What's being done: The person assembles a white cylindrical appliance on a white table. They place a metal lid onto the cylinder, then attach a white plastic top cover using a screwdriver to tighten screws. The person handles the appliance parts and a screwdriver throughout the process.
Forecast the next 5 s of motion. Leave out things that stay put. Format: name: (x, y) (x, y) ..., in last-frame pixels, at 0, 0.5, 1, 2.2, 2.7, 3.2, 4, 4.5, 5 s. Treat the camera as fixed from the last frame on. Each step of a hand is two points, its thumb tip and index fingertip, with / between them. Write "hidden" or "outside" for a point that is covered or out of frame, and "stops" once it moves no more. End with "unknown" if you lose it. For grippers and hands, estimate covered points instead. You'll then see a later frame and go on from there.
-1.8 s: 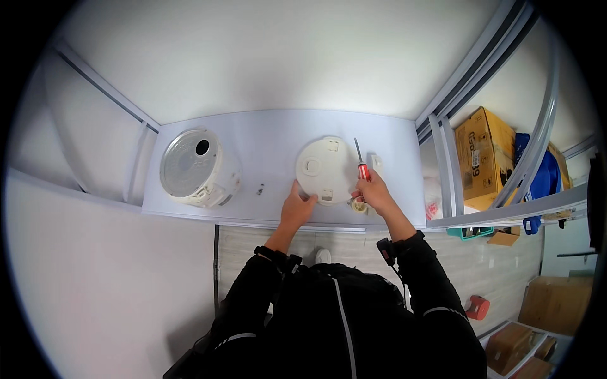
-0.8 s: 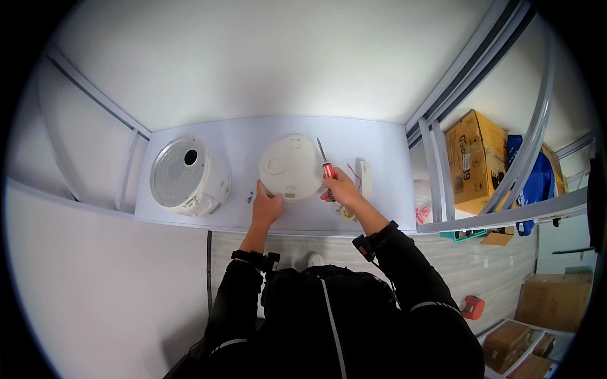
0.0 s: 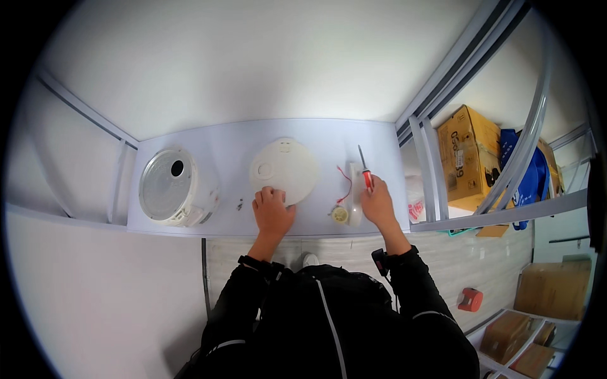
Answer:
round white plastic top cover: (285, 171) (282, 170) (288, 167) (293, 172) (304, 174) (303, 164) (290, 170) (299, 187) (303, 197)
red-striped screwdriver: (366, 173) (322, 179) hidden hidden hidden hidden hidden hidden hidden
white plastic handle: (355, 192) (355, 192) (355, 192) (354, 190) (362, 172) (356, 198) (282, 256) (259, 269) (259, 299)
left hand: (291, 206)/(284, 199) (290, 208)/(279, 201) (291, 214)/(278, 209) (290, 219)/(278, 212) (291, 223)/(282, 215) (283, 211)/(249, 176) (269, 203)/(262, 175) (276, 209)/(271, 178) (273, 210)/(265, 178)
right hand: (364, 189)/(368, 176) (319, 201)/(319, 186) (305, 201)/(304, 189) (354, 185)/(365, 166) (353, 165)/(358, 166) (347, 169)/(351, 167) (306, 209)/(321, 190) (295, 208)/(307, 189) (294, 220)/(292, 191)

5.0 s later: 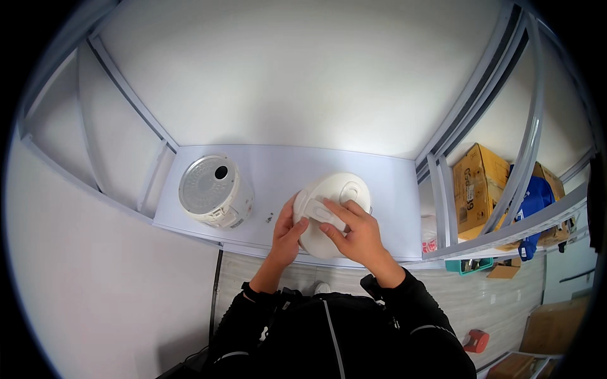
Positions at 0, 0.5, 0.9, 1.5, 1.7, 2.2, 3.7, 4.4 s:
round white plastic top cover: (332, 210) (337, 211) (340, 212) (317, 208) (323, 206) (317, 206) (291, 224) (287, 237)
white plastic handle: (327, 214) (330, 221) (328, 222) (317, 217) (321, 225) (319, 230) hidden hidden
left hand: (305, 219)/(300, 192) (316, 219)/(305, 194) (318, 224)/(304, 199) (268, 210)/(281, 195) (274, 214)/(280, 198) (307, 235)/(289, 196) (276, 253)/(273, 231) (274, 265)/(272, 246)
right hand: (322, 228)/(324, 202) (324, 235)/(327, 209) (321, 240)/(326, 210) (342, 232)/(362, 193) (338, 238)/(357, 195) (332, 233)/(338, 209) (341, 218)/(343, 214) (322, 222)/(327, 211)

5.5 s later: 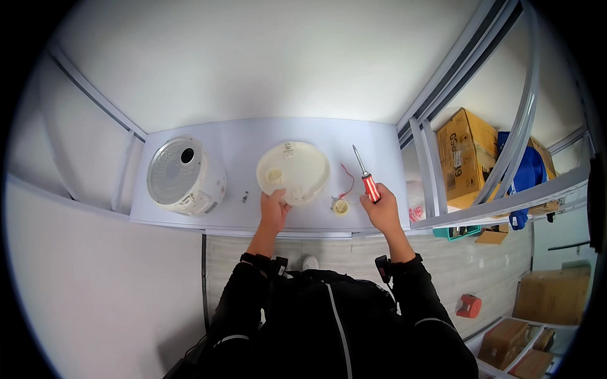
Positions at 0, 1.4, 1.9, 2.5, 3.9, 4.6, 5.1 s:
round white plastic top cover: (293, 173) (293, 183) (289, 183) (289, 189) (309, 206) (306, 202) (304, 202)
red-striped screwdriver: (367, 178) (335, 161) (333, 166) (336, 163) (305, 173) (298, 171) (298, 171)
left hand: (283, 190)/(279, 179) (289, 208)/(281, 193) (284, 207)/(272, 199) (269, 203)/(248, 190) (288, 203)/(281, 184) (287, 200)/(276, 181) (286, 200)/(277, 180)
right hand: (364, 198)/(368, 196) (332, 183)/(336, 173) (324, 193)/(329, 184) (320, 189)/(327, 181) (293, 197)/(299, 189) (289, 196)/(293, 189) (289, 195)/(293, 187)

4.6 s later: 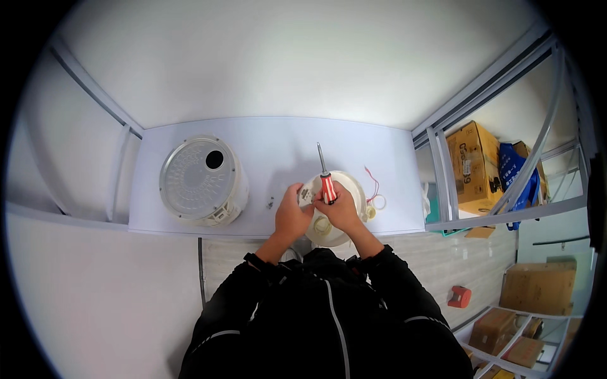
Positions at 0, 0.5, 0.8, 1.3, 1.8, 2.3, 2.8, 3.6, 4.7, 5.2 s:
red-striped screwdriver: (326, 177) (327, 176) (325, 176) (326, 177) (325, 178) (341, 192) (348, 214) (344, 214) stops
right hand: (316, 202)/(320, 195) (316, 201)/(320, 193) (315, 201)/(320, 191) (317, 201)/(322, 193) (317, 202)/(322, 194) (348, 213)/(352, 193) (362, 226)/(361, 215) (356, 224)/(356, 212) (355, 228)/(352, 216) (353, 222)/(363, 202)

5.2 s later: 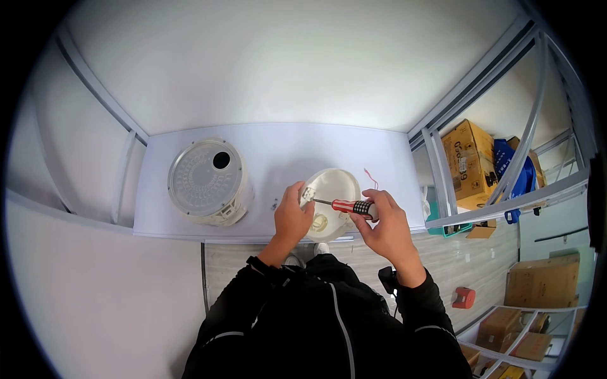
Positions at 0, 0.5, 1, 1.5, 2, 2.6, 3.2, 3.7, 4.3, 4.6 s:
round white plastic top cover: (330, 204) (331, 203) (331, 203) (334, 205) (332, 203) (330, 201) (326, 198) (323, 196) stops
left hand: (312, 203)/(301, 183) (316, 202)/(304, 182) (318, 204)/(307, 182) (315, 205)/(309, 185) (310, 205)/(306, 184) (308, 202)/(304, 180) (304, 197)/(302, 176) (301, 196)/(298, 175) stops
right hand: (355, 216)/(364, 197) (352, 221)/(367, 196) (360, 220)/(374, 197) (362, 221)/(376, 195) (360, 224)/(371, 205) (356, 215)/(367, 193) (351, 217)/(364, 195) (347, 219)/(357, 199) (346, 218)/(355, 195) (352, 209)/(356, 203)

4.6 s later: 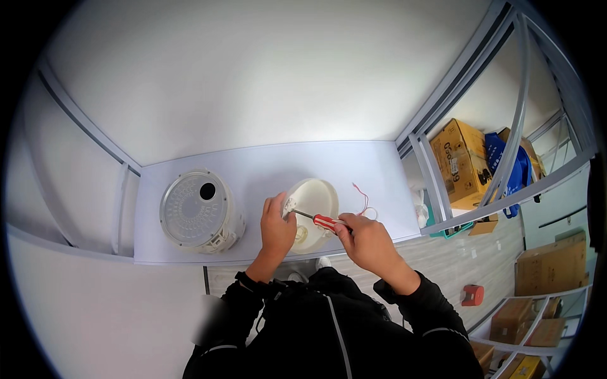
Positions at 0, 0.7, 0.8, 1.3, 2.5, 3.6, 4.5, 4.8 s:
red-striped screwdriver: (323, 222) (327, 228) (328, 228) (331, 224) (368, 191) (367, 199) (345, 209) (347, 209)
left hand: (290, 213)/(283, 193) (292, 215)/(292, 193) (292, 215)/(292, 193) (295, 212)/(289, 191) (293, 211)/(271, 195) (266, 239)/(262, 229) stops
right hand: (337, 228)/(342, 221) (336, 243)/(338, 226) (338, 239)/(339, 226) (339, 233)/(347, 226) (375, 206)/(373, 201) (373, 210)/(368, 210) (355, 220)/(353, 214) (356, 220)/(353, 214)

